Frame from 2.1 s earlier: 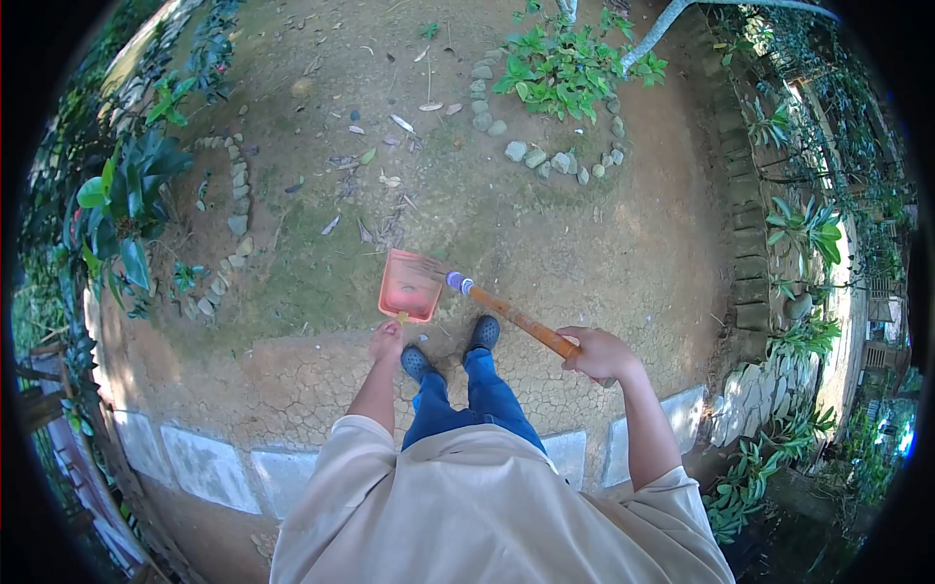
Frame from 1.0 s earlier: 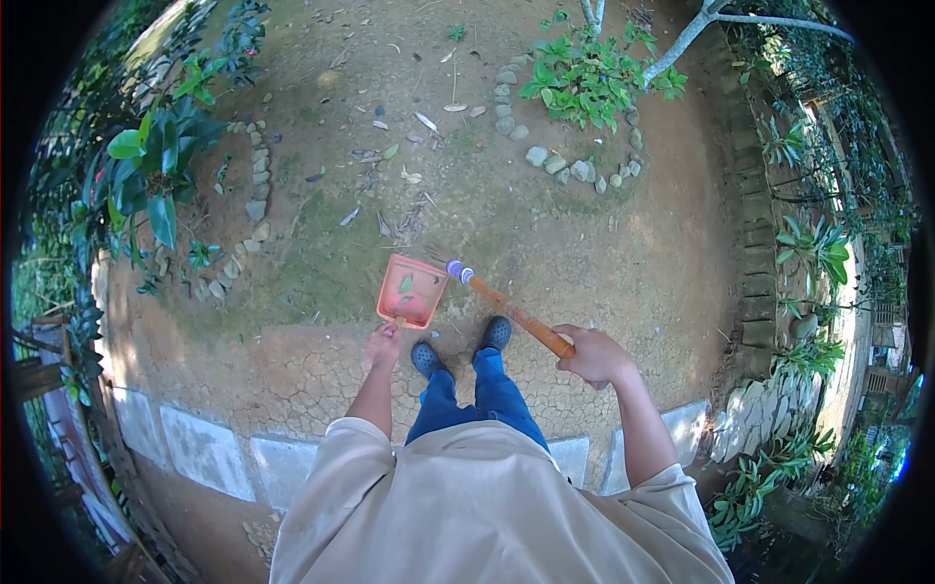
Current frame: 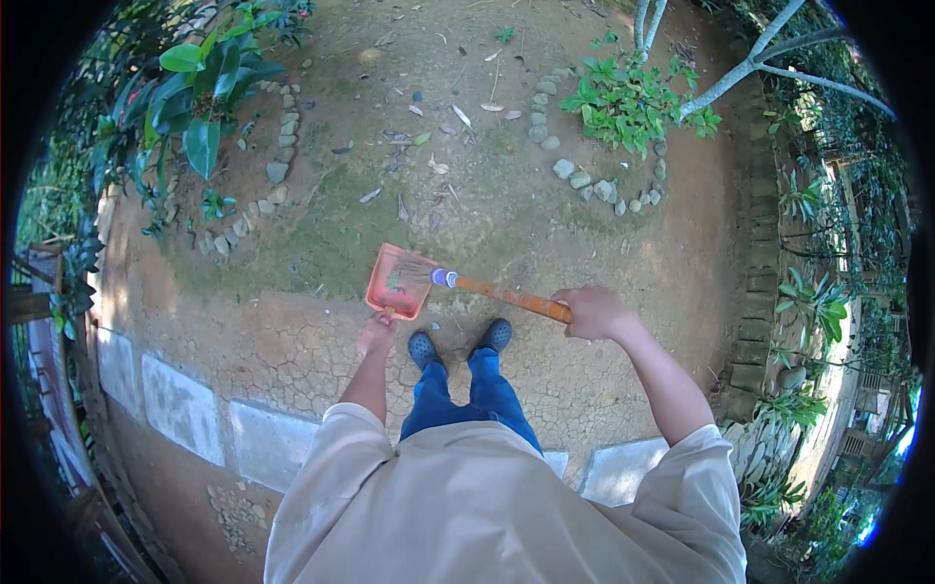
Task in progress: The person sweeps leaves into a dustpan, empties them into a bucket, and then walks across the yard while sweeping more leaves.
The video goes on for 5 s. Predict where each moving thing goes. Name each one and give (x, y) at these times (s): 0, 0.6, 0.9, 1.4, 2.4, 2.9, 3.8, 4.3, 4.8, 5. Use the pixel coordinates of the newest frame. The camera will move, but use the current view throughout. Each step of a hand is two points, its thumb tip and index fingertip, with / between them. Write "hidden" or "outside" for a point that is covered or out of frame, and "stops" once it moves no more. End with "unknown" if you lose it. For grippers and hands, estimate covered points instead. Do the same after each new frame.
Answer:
orange dustpan: (400, 283) (405, 279) (410, 279) (408, 275) (395, 272) (405, 271) (396, 270) (387, 267) (371, 241) (370, 229)
stick broom with orange handle: (482, 289) (502, 251) (494, 274) (502, 257) (485, 249) (495, 253) (480, 237) (471, 250) (440, 185) (428, 157)
pile of dry leaves: (396, 282) (399, 282) (404, 283) (402, 281) (388, 277) (398, 276) (386, 279) (378, 275) (364, 251) (363, 239)
left hand: (393, 321)/(386, 315) (397, 320)/(392, 312) (398, 320)/(394, 312) (390, 314)/(387, 311) (383, 314)/(381, 310) (394, 316)/(387, 311) (377, 306)/(372, 302) (359, 302)/(356, 298) (346, 284)/(340, 282) (348, 278)/(343, 277)
right hand: (578, 327)/(555, 304) (565, 299)/(560, 280) (566, 318)/(556, 301) (580, 311)/(568, 289) (562, 300)/(552, 275) (550, 313)/(544, 288) (541, 298)/(534, 270) (558, 315)/(551, 283) (520, 236)/(511, 210) (502, 195)/(492, 177)

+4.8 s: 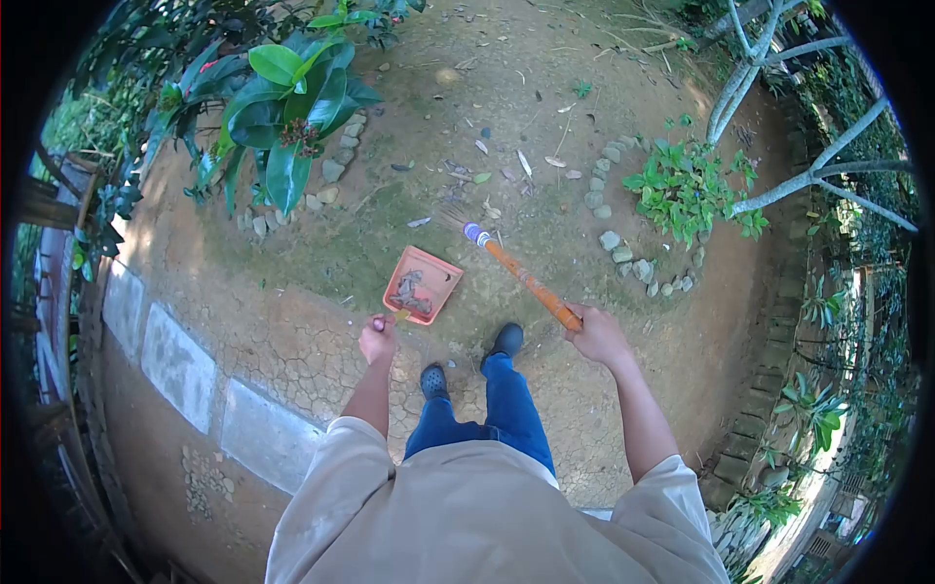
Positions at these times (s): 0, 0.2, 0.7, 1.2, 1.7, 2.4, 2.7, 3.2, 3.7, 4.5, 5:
orange dustpan: (421, 286) (422, 272) (432, 265) (444, 283) (455, 356) (453, 385) (451, 386) (457, 375) (489, 304) (501, 286) (488, 283)
stick broom with orange handle: (508, 264) (501, 228) (550, 230) (557, 230) (554, 335) (566, 331) (537, 345) (581, 359) (620, 277) (620, 273) (598, 243)
pile of dry leaves: (412, 293) (413, 280) (426, 273) (439, 290) (449, 363) (446, 394) (445, 396) (450, 383) (480, 312) (494, 293) (482, 290)
left hand: (387, 321)/(382, 317) (391, 315)/(386, 313) (419, 314)/(412, 310) (425, 342)/(416, 338) (442, 393)/(435, 392) (441, 419)/(433, 418) (441, 420)/(435, 419) (444, 406)/(435, 402) (469, 335)/(461, 333) (477, 313)/(470, 312) (470, 311)/(464, 310)
right hand: (571, 334)/(568, 306) (563, 288)/(557, 264) (640, 257)/(625, 241) (629, 275)/(622, 253) (627, 369)/(615, 348) (631, 377)/(626, 351) (595, 377)/(585, 356) (656, 398)/(647, 372) (667, 334)/(667, 311) (682, 323)/(675, 303) (648, 291)/(641, 270)

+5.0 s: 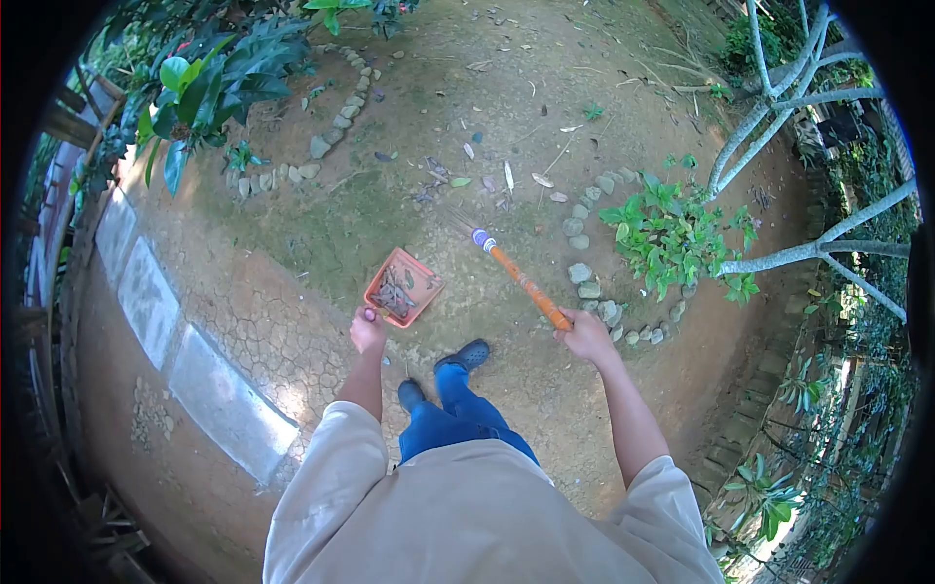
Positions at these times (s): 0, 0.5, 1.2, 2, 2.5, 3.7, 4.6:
orange dustpan: (402, 289) (405, 285) (406, 286) (402, 305) (400, 306) (428, 297) (391, 344)
stick broom with orange handle: (513, 270) (521, 301) (510, 303) (496, 279) (504, 322) (542, 325) (491, 389)
pile of dry leaves: (394, 295) (397, 291) (398, 292) (395, 312) (393, 313) (421, 302) (384, 349)
left hand: (376, 312)/(372, 310) (379, 307)/(373, 302) (389, 309)/(383, 307) (372, 328)/(368, 324) (373, 333)/(366, 327) (391, 320)/(386, 316) (360, 365)/(355, 360)
right hand: (559, 337)/(561, 312) (591, 371)/(590, 345) (570, 357)/(564, 333) (555, 342)/(551, 317) (585, 385)/(583, 355) (607, 407)/(607, 380) (563, 459)/(565, 430)

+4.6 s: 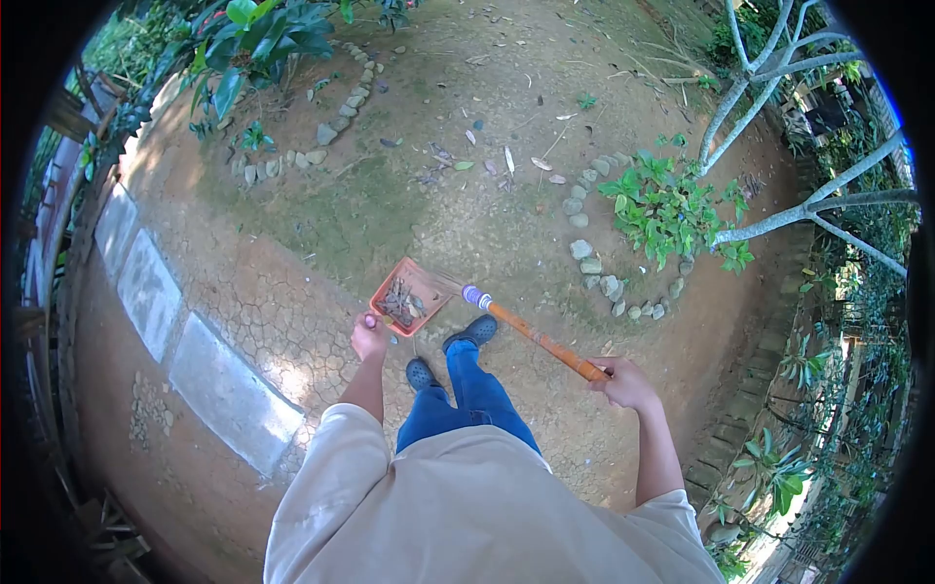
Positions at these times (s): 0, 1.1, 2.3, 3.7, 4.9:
orange dustpan: (409, 298) (433, 246) (476, 174) (451, 157) (445, 162)
stick broom with orange handle: (516, 323) (555, 252) (587, 175) (562, 129) (564, 146)
pile of dry leaves: (402, 304) (425, 252) (470, 176) (446, 160) (438, 164)
left hand: (378, 319)/(372, 316) (395, 262)/(387, 259) (444, 183)/(439, 180) (420, 177)/(411, 176) (420, 186)/(413, 181)
right hand: (592, 388)/(589, 361) (626, 321)/(623, 304) (651, 236)/(648, 230) (618, 177)/(617, 169) (616, 195)/(614, 183)

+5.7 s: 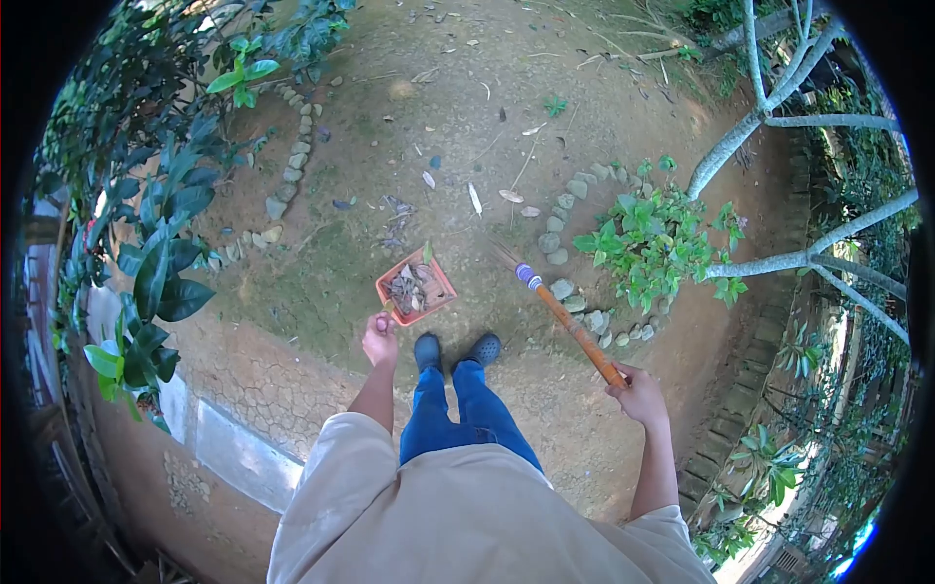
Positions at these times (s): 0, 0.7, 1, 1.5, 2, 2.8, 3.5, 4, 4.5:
orange dustpan: (415, 288) (436, 289) (415, 289) (387, 296) (380, 299) (372, 301) (395, 271) stops
stick broom with orange handle: (555, 307) (564, 327) (554, 304) (489, 343) (487, 292) (461, 279) (463, 181) (485, 195) (450, 177)
pile of dry leaves: (409, 289) (430, 289) (411, 291) (382, 301) (375, 302) (366, 306) (391, 278) stops
left hand: (391, 323)/(384, 316) (406, 314)/(401, 307) (387, 322)/(378, 317) (369, 332)/(360, 329) (362, 333)/(352, 330) (368, 348)/(361, 352) (384, 313)/(382, 321) (390, 311)/(388, 318) (400, 321)/(393, 328)
right hand: (609, 391)/(616, 370) (616, 413)/(620, 390) (598, 388)/(606, 366) (577, 413)/(575, 387) (549, 363)/(553, 336) (562, 344)/(560, 315) (535, 212)/(523, 192) (591, 216)/(577, 196) (522, 203)/(512, 184)

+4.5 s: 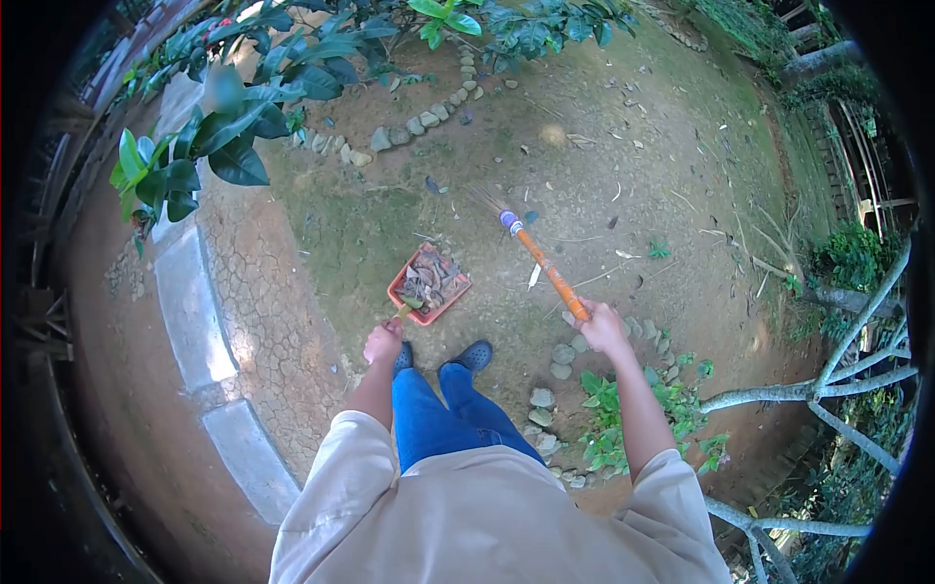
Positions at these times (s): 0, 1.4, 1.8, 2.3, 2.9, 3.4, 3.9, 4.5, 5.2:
orange dustpan: (430, 285) (387, 274) (374, 270) (362, 273) (365, 276) (356, 279) (356, 287) (347, 297) (341, 307)
stick broom with orange handle: (536, 254) (486, 236) (475, 262) (455, 220) (467, 252) (467, 265) (454, 263) (426, 306) (418, 273)
pile of dry leaves: (427, 282) (384, 273) (374, 269) (362, 272) (365, 274) (356, 279) (356, 286) (347, 297) (341, 307)
left hand: (399, 326)/(388, 326) (356, 317)/(347, 314) (345, 314)/(338, 312) (340, 315)/(333, 307) (338, 310)/(332, 306) (327, 317)/(321, 313) (326, 322)/(319, 317) (315, 332)/(309, 326) (307, 339)/(306, 334)
right hand: (574, 325)/(578, 302) (538, 291)/(537, 270) (565, 332)/(565, 302) (496, 277)/(504, 255) (544, 322)/(549, 298) (521, 326)/(527, 304) (522, 337)/(530, 310) (502, 374)/(506, 341) (470, 344)/(476, 314)

